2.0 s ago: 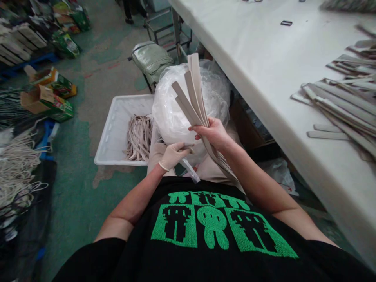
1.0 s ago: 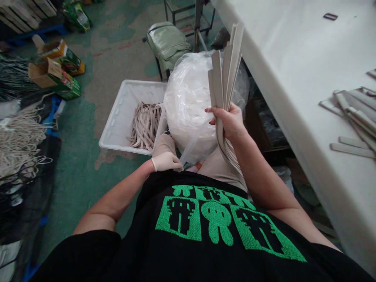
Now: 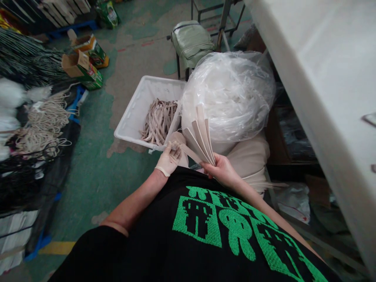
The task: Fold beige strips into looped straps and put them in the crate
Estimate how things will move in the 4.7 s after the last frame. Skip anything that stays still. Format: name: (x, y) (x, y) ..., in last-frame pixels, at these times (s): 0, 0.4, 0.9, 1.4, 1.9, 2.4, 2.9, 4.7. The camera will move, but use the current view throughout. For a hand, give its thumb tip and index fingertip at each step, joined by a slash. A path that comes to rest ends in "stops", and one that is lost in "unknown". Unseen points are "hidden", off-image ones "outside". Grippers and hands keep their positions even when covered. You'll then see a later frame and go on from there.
bundle of beige strips: (207, 154) (202, 153) (199, 151) (203, 147) (212, 151) (204, 146) (206, 148) (212, 157)
clear plastic sleeve: (159, 148) (162, 147) (167, 143) (162, 139) (165, 138) (169, 140) (174, 145) (175, 144)
left hand: (172, 141)/(174, 143) (173, 140)/(175, 141) (180, 144)/(181, 144) (181, 145)/(185, 145) (183, 144)/(187, 144) (188, 146)/(193, 146) (192, 150)/(197, 149) (195, 159)/(204, 161)
right hand: (201, 163)/(204, 164) (198, 162)/(200, 163) (197, 160)/(197, 160) (199, 160)/(198, 156) (201, 159)/(202, 157) (202, 158)/(203, 156) (205, 159)/(204, 156) (211, 165)/(211, 165)

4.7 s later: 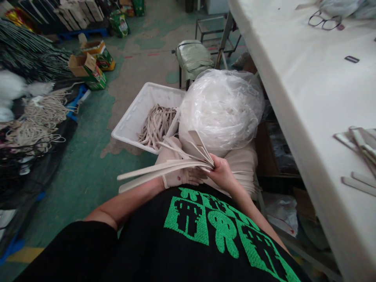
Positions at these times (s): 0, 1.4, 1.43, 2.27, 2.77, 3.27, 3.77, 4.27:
bundle of beige strips: (204, 161) (237, 143) (237, 143) (243, 141) (253, 142) (246, 151) (246, 159) (242, 158)
beige strip: (187, 155) (203, 181) (203, 180) (210, 162) (211, 152) (157, 138) (143, 133) (141, 74)
left hand: (188, 163)/(197, 165) (211, 149)/(213, 141) (214, 148)/(216, 140) (220, 159)/(216, 165) (201, 158)/(203, 152) (156, 132)/(157, 129) (144, 96)/(143, 94) (134, 42)/(132, 41)
right hand: (202, 168)/(203, 169) (223, 146)/(223, 150) (221, 147)/(222, 151) (228, 147)/(232, 150) (234, 144)/(236, 146) (231, 154)/(232, 159) (232, 162)/(234, 165) (230, 161)/(231, 164)

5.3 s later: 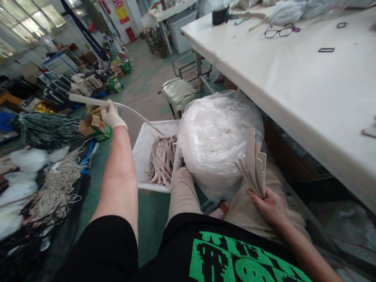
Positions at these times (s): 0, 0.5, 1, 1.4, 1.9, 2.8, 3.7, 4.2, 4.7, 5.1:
bundle of beige strips: (257, 182) (257, 181) (266, 179) (271, 182) (222, 177) (217, 173) (227, 166) (229, 169) (226, 187) (232, 205)
beige strip: hidden hidden hidden hidden hidden hidden hidden hidden (203, 189) (208, 213)
clear plastic sleeve: hidden hidden hidden (202, 166) (212, 193) (204, 193) (213, 199) (214, 201) (123, 156) (171, 192)
right hand: (247, 189)/(248, 188) (249, 187)/(251, 190) (256, 188)/(257, 192) (262, 187)/(259, 195) (212, 183)/(211, 182) (206, 181)/(208, 177) (217, 173)/(219, 169) (219, 173)/(221, 173) (216, 195)/(218, 200) (221, 224)/(221, 215)

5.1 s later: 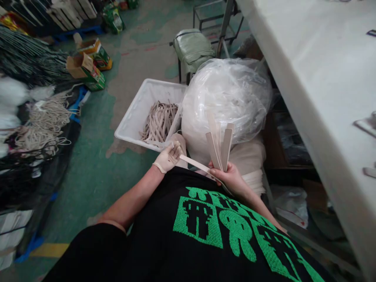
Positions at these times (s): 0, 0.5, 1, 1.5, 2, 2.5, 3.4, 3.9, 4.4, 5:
bundle of beige strips: (222, 159) (218, 159) (216, 159) (213, 158) (211, 160) (211, 158) (212, 150) (206, 148) (219, 155) (212, 150)
beige strip: (197, 164) (196, 165) (195, 165) (194, 164) (192, 166) (192, 163) (194, 156) (189, 151) (197, 158) (196, 153)
clear plastic sleeve: (167, 145) (169, 148) (169, 147) (168, 147) (170, 147) (171, 148) (174, 147) (174, 140) (175, 144) (180, 146)
left hand: (173, 145)/(176, 142) (178, 147)/(177, 148) (179, 146)/(178, 148) (181, 146)/(177, 150) (181, 146)/(177, 150) (181, 147)/(177, 151) (190, 150)/(186, 153) (195, 152)/(193, 154) (195, 152)/(192, 154) (203, 155)/(198, 158)
right hand: (208, 170)/(209, 167) (204, 170)/(207, 168) (203, 169)/(205, 167) (202, 169)/(204, 167) (202, 170)/(203, 169) (202, 168)/(203, 167) (205, 163)/(205, 162) (203, 161)/(203, 160) (206, 164)/(207, 162) (206, 162)/(207, 162)

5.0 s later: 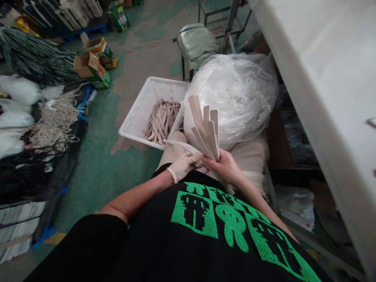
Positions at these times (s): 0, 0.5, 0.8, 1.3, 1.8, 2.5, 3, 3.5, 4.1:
bundle of beige strips: (211, 149) (218, 153) (220, 150) (215, 158) (268, 162) (252, 136) (251, 139) (256, 140) (298, 134)
beige strip: (195, 152) (199, 155) (201, 157) (192, 149) (199, 159) (207, 179) (214, 172) (219, 152) (238, 150)
clear plastic sleeve: (179, 144) (184, 145) (183, 146) (179, 141) (190, 152) hidden hidden hidden hidden
left hand: (202, 154)/(197, 156) (203, 153)/(198, 156) (205, 155)/(200, 158) (205, 164)/(208, 159) (157, 125)/(161, 119) (220, 155)/(223, 155) (234, 157)/(235, 144) (228, 155)/(225, 158) (221, 164)/(214, 170)
right hand: (205, 161)/(206, 160) (208, 163)/(208, 162) (212, 160)/(212, 160) (205, 165)/(205, 165) (246, 174)/(239, 176) (237, 139)/(229, 141) (236, 141)/(233, 141) (235, 145)/(232, 142) (264, 133)/(267, 143)

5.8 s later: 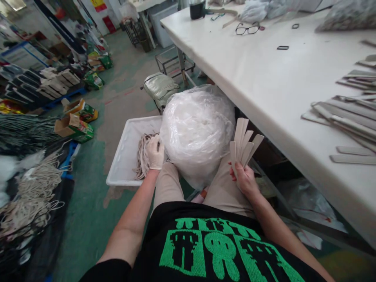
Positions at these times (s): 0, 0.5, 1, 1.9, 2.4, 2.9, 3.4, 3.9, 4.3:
bundle of beige strips: (240, 157) (243, 159) (239, 159) (215, 167) (213, 157) (216, 149) (210, 157) (204, 171) (196, 182)
clear plastic sleeve: hidden hidden hidden (201, 185) (200, 184) (201, 178) (187, 177) (168, 169) (156, 164)
right hand: (234, 161)/(230, 165) (231, 163)/(234, 170) (228, 164)/(230, 170) (204, 171)/(205, 179) (199, 166)/(200, 163) (204, 157)/(205, 154) (202, 162)/(200, 162) (194, 180)/(199, 188) (189, 187)/(192, 200)

